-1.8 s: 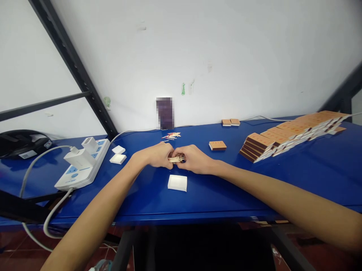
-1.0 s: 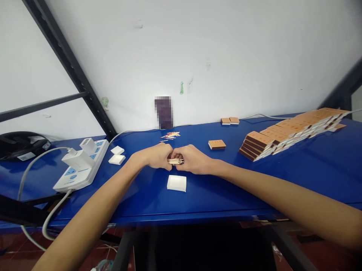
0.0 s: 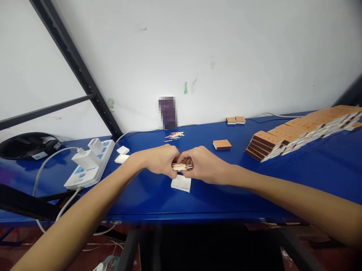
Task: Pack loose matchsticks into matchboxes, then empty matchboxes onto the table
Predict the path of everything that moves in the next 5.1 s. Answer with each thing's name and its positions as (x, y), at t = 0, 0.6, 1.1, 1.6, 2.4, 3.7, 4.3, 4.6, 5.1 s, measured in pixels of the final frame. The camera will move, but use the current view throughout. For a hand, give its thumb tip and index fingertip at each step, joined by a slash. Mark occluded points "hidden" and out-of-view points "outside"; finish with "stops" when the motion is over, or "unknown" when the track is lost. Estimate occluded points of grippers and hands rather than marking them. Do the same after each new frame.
bunch of matchsticks: (180, 166) (183, 169) (185, 157) stops
white matchbox tray: (181, 183) (182, 178) (185, 163) stops
single matchstick: hidden (184, 181) (184, 181) (184, 181) (184, 181) (184, 181) (188, 174) hidden hidden
left hand: (173, 176)/(168, 169) (178, 176)/(175, 173) (182, 163)/(186, 156) (184, 162)/(185, 156) (185, 163)/(185, 157) (187, 159)/(188, 156) (177, 149)/(182, 152) (176, 152)/(181, 155) (175, 153)/(181, 155)
right hand: (183, 173)/(178, 170) (184, 176)/(185, 177) (188, 162)/(184, 157) (192, 159)/(187, 158) (195, 158)/(190, 159) (192, 155)/(189, 153) (192, 177)/(193, 178) (192, 166)/(192, 169) (190, 159)/(190, 154)

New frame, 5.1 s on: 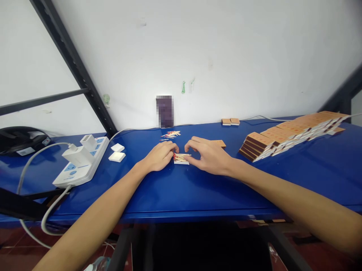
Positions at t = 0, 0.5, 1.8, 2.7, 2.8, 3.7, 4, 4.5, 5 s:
left hand: (171, 152)/(177, 154) (174, 153)/(179, 155) (180, 149)/(180, 154) (176, 151)/(181, 153) (176, 151)/(181, 153) (181, 156)/(182, 157) (180, 158)/(184, 157) (180, 158)/(182, 159) (184, 158)/(180, 160)

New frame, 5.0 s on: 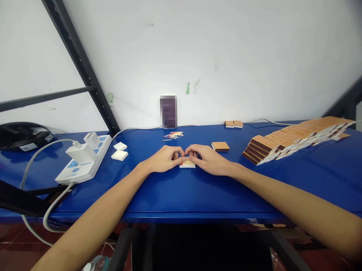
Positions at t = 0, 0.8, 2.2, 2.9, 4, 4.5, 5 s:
brown matchbox sleeve: (221, 146) (213, 147) (200, 156) (204, 163) (247, 163) stops
white matchbox tray: (119, 155) (119, 155) (119, 155) (119, 155) (149, 160) (182, 164) (181, 164)
brown matchbox sleeve: (229, 123) (229, 123) (229, 123) (229, 123) (222, 122) hidden hidden
left hand: (187, 159)/(184, 160) (185, 163)/(185, 155) (186, 159)/(186, 155) (183, 159)/(183, 150) (151, 173)/(156, 165) (187, 166)/(184, 165) (158, 130)/(156, 137)
right hand: (189, 157)/(186, 157) (215, 150)/(209, 144) (194, 163)/(194, 155) (206, 169)/(201, 164) (221, 124)/(219, 123) (212, 130)/(211, 125) (202, 139)/(203, 137)

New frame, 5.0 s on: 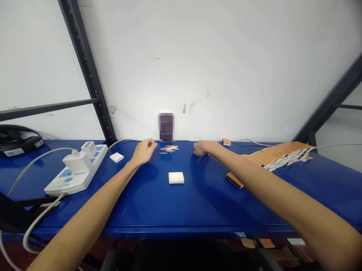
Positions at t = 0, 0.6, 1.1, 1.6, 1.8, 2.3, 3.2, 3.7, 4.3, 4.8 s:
bunch of matchsticks: (169, 148) (168, 149) (167, 151) (172, 148) (172, 148) (172, 148) (169, 148) (174, 166) stops
left hand: (157, 144)/(154, 149) (165, 157)/(165, 159) (165, 156)/(165, 152) (167, 159)/(168, 162) (168, 162)/(167, 164) (165, 155)/(166, 156) (155, 153)/(155, 154) (162, 156)/(162, 161) (162, 154)/(163, 156) (161, 156)/(163, 156)
right hand: (196, 155)/(197, 152) (173, 148)/(171, 147) (169, 153)/(169, 155) (176, 158)/(174, 161) (175, 163)/(174, 165) (174, 161)/(172, 160) (174, 149)/(175, 151) (175, 161)/(174, 164) (172, 150)/(169, 150) (175, 161)/(175, 164)

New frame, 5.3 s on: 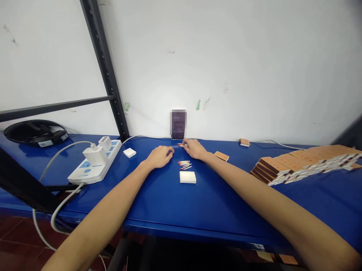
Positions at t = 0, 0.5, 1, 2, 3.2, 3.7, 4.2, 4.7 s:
right hand: (185, 146)/(182, 146) (185, 146)/(183, 146) (184, 155)/(183, 158) (186, 157)/(190, 160) (185, 146)/(183, 146) (187, 153)/(186, 155) (189, 146)/(185, 142) (185, 150)/(183, 153)

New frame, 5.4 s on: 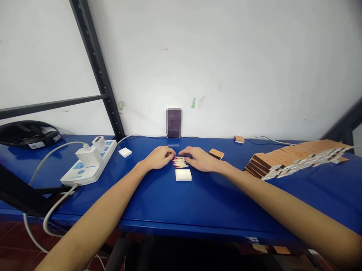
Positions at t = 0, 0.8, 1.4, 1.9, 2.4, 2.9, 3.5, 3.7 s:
left hand: (173, 155)/(176, 157) (180, 163)/(180, 161) (182, 163)/(179, 163) (182, 162)/(179, 163) (182, 161)/(178, 164) (181, 162)/(178, 165) (180, 161)/(177, 164) (178, 160)/(177, 164)

